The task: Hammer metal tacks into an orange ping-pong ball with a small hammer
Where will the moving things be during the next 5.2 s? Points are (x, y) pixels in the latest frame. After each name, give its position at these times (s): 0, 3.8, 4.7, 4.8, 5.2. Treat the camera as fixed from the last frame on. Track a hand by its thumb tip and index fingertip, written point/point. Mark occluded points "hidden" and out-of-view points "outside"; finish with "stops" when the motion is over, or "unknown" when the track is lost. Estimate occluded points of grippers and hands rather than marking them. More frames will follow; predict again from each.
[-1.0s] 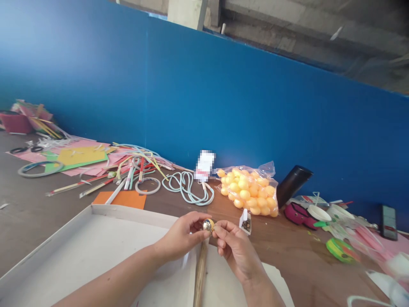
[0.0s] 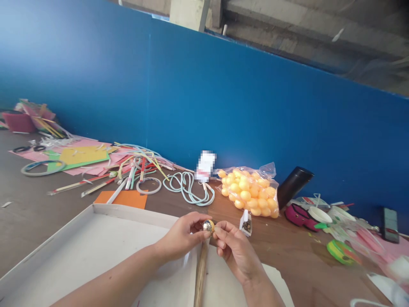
orange ping-pong ball studded with metal tacks: (208, 227) (202, 213) (199, 210) stops
small wooden-handled hammer: (202, 265) (202, 265) (228, 227) stops
left hand: (210, 233)/(211, 220) (204, 216)/(204, 208) (202, 210)/(201, 206) stops
right hand: (217, 226)/(218, 231) (216, 265)/(213, 260) (223, 230)/(225, 210) (221, 235)/(222, 212) (222, 237)/(221, 211)

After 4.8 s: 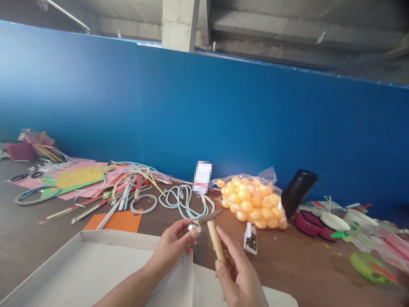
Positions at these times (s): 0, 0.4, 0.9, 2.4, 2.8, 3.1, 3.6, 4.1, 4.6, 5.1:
small wooden-handled hammer: (219, 251) (220, 252) (214, 254) (216, 257) (216, 257) (216, 257) (216, 260) (219, 257) (217, 257) (215, 257)
right hand: (219, 258)/(220, 229) (220, 261)/(218, 229) (219, 264)/(215, 231) (219, 261)/(216, 235) stops

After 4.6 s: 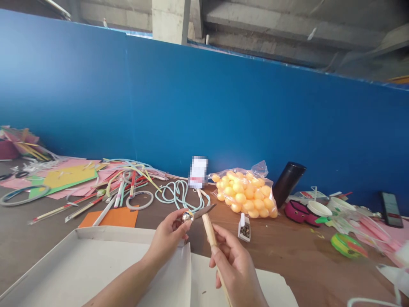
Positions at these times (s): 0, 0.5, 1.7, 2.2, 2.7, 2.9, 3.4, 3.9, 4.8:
small wooden-handled hammer: (213, 245) (212, 245) (211, 245) (211, 245) (212, 246) (213, 244) (211, 248) (213, 251) (217, 256)
right hand: (213, 245)/(213, 227) (213, 245)/(212, 227) (212, 244)/(211, 226) (212, 244)/(211, 227) (212, 244)/(212, 228) (214, 243)/(213, 226) (212, 247)/(210, 233) (213, 251)/(210, 233) (218, 250)/(214, 235)

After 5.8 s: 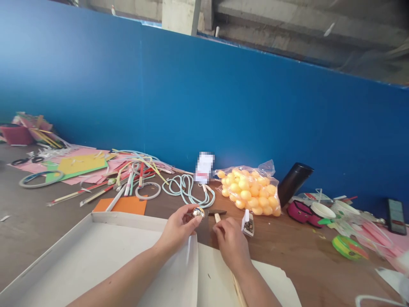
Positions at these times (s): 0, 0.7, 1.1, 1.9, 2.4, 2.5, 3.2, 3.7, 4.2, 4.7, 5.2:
orange ping-pong ball studded with metal tacks: (199, 213) (202, 217) (203, 218) (208, 223) (207, 225) stops
left hand: (201, 216)/(200, 207) (196, 212)/(203, 214) (197, 213)/(203, 215) (204, 217)/(209, 220) (205, 217)/(207, 223) (205, 217)/(207, 223) (205, 217)/(205, 226) stops
right hand: (220, 227)/(217, 232) (219, 227)/(219, 229) (219, 227)/(218, 233) (215, 227)/(214, 231) (214, 227)/(214, 231) (214, 227)/(214, 230) (213, 228)/(215, 233) (213, 227)/(215, 233) (211, 227)/(213, 233) (211, 227)/(211, 224) (210, 227)/(210, 224)

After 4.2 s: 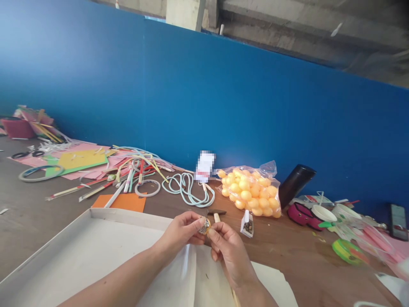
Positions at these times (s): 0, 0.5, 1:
right hand: (210, 227)/(212, 233) (210, 227)/(210, 223) (209, 227)/(209, 224)

